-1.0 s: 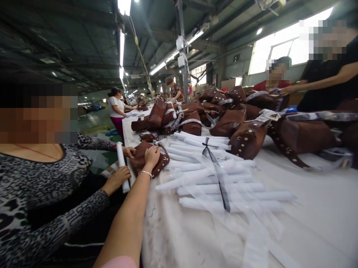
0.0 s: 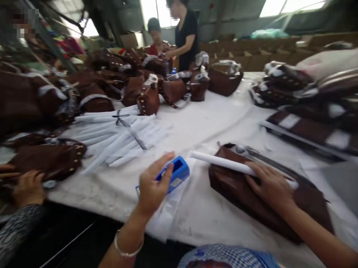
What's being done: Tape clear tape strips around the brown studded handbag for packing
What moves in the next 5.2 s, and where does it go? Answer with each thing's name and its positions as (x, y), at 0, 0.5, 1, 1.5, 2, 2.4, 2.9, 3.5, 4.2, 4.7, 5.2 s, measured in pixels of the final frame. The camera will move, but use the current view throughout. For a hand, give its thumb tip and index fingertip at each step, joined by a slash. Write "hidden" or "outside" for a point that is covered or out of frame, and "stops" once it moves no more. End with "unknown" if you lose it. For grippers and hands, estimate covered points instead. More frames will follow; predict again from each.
brown studded handbag: (263, 195) (273, 199) (289, 196) (285, 192) (283, 191) (281, 191) (277, 189) (301, 198) (276, 182) (280, 181) (276, 180)
white foam roll: (241, 167) (298, 173) (318, 259) (287, 222) (287, 228) (282, 222) (273, 218) (332, 219) (290, 191) (295, 190) (292, 189)
translucent wrapping strip: hidden hidden hidden hidden hidden hidden hidden hidden outside outside (341, 242)
left hand: (168, 167)/(171, 156) (249, 201)/(270, 198) (258, 203)/(280, 201) (264, 221)/(288, 212) (263, 219)/(282, 208) (271, 216)/(298, 209) (271, 213)/(297, 205) (265, 211)/(293, 206) (257, 201)/(277, 193) (260, 200)/(284, 195) (256, 198)/(278, 191)
right hand: (245, 170)/(244, 163) outside outside/(331, 259) (313, 231)/(300, 225) (321, 226)/(304, 216) (343, 249)/(331, 236) (334, 221)/(314, 214) outside/(340, 225) outside/(347, 214) (331, 215)/(316, 199) (308, 178)/(298, 170)

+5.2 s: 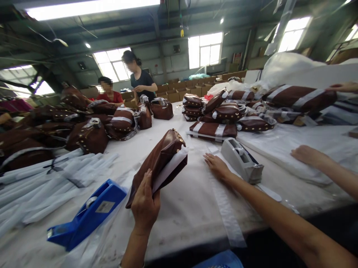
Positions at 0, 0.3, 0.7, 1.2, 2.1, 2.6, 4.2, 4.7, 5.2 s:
brown studded handbag: (158, 167) (157, 164) (158, 162) (158, 163) (156, 160) (170, 176) (168, 182) stops
white foam roll: (169, 169) (168, 165) (168, 165) (170, 164) (167, 160) (182, 191) (171, 202) stops
translucent wrapping strip: (222, 195) (198, 198) (197, 193) (195, 196) (194, 217) (192, 222) (189, 210) (186, 180) (183, 157)
left hand: (155, 186)/(148, 173) (154, 184)/(146, 170) (155, 183)/(149, 169) (155, 183)/(150, 168) (153, 182)/(149, 165) (164, 196)/(174, 183) (182, 198)/(184, 185) (184, 193)/(185, 186) (180, 198)/(184, 187)
right hand: (205, 160)/(203, 156) (188, 184)/(185, 183) (179, 176)/(176, 170) (200, 181)/(201, 184) (174, 182)/(174, 170) (211, 173)/(211, 158) (176, 145)/(176, 145) unknown

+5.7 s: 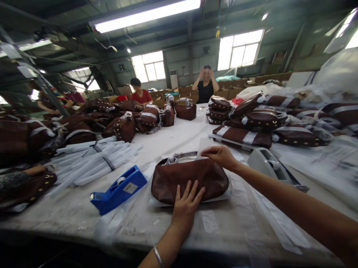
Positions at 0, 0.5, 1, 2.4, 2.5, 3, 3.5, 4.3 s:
translucent wrapping strip: (205, 149) (203, 171) (205, 177) (208, 180) (208, 180) (206, 170) (211, 173) (212, 176)
left hand: (193, 199)/(204, 188) (189, 200)/(201, 186) (195, 203)/(208, 193) (198, 201)/(210, 192) (198, 201)/(209, 191) (200, 202)/(210, 192) (199, 202)/(211, 193) (204, 203)/(215, 194)
right hand: (202, 155)/(201, 154) (214, 197)/(204, 190) (224, 217)/(212, 211) (187, 168)/(186, 161) (188, 169)/(186, 164) (197, 175)/(195, 162) (223, 196)/(214, 184) (233, 208)/(219, 204)

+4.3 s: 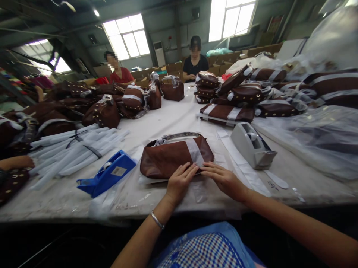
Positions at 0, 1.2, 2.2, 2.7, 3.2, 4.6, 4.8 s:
right hand: (213, 177)/(200, 175) (206, 176)/(199, 178) (203, 166)/(198, 165) (201, 163)/(199, 163) (199, 163)/(200, 165) (205, 178)/(197, 179) (202, 169)/(195, 168)

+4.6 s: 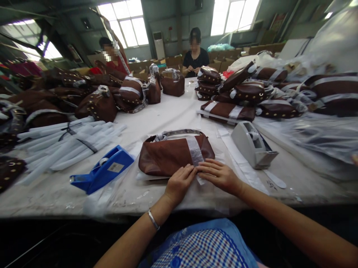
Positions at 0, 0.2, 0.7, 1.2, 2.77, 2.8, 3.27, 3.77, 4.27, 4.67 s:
piece of clear tape: hidden hidden hidden hidden hidden hidden hidden hidden (273, 177) (295, 169)
right hand: (206, 176)/(198, 177) (203, 167)/(196, 166) (198, 163)/(198, 163) (207, 168)/(201, 166) (195, 159)/(202, 155) (195, 159)/(201, 155) (259, 143)/(259, 139) (264, 139)/(263, 141) (281, 167)/(275, 169) (303, 172)/(292, 168)

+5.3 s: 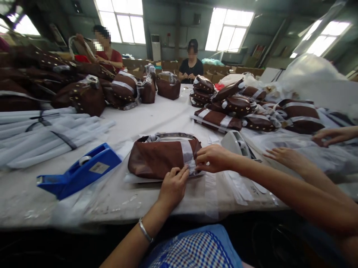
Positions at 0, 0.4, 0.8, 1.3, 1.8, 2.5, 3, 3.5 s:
brown studded handbag: (164, 157) (165, 158) (167, 157) (168, 157) (173, 155) (173, 152) (169, 140) (164, 133)
white foam roll: (161, 180) (162, 180) (162, 179) (162, 180) (173, 175) (175, 159) (176, 148) (168, 135)
translucent wrapping strip: (187, 154) (187, 156) (187, 157) (187, 152) (190, 148) (190, 146) (184, 128) (173, 118)
translucent wrapping strip: (211, 190) (211, 190) (211, 190) (211, 190) (211, 190) (211, 190) (213, 167) (202, 182)
left hand: (182, 181)/(190, 170) (183, 181)/(189, 171) (183, 182)/(190, 171) (180, 185)/(190, 173) (152, 180)/(164, 169) (155, 184)/(160, 170) (145, 165)/(151, 150) (143, 158)/(139, 145)
right hand: (197, 168)/(201, 166) (190, 163)/(192, 159) (187, 152)/(190, 145) (190, 171)/(185, 156) (198, 165)/(193, 154) (177, 175)/(178, 174) (197, 176)/(198, 162) (196, 172)/(198, 161)

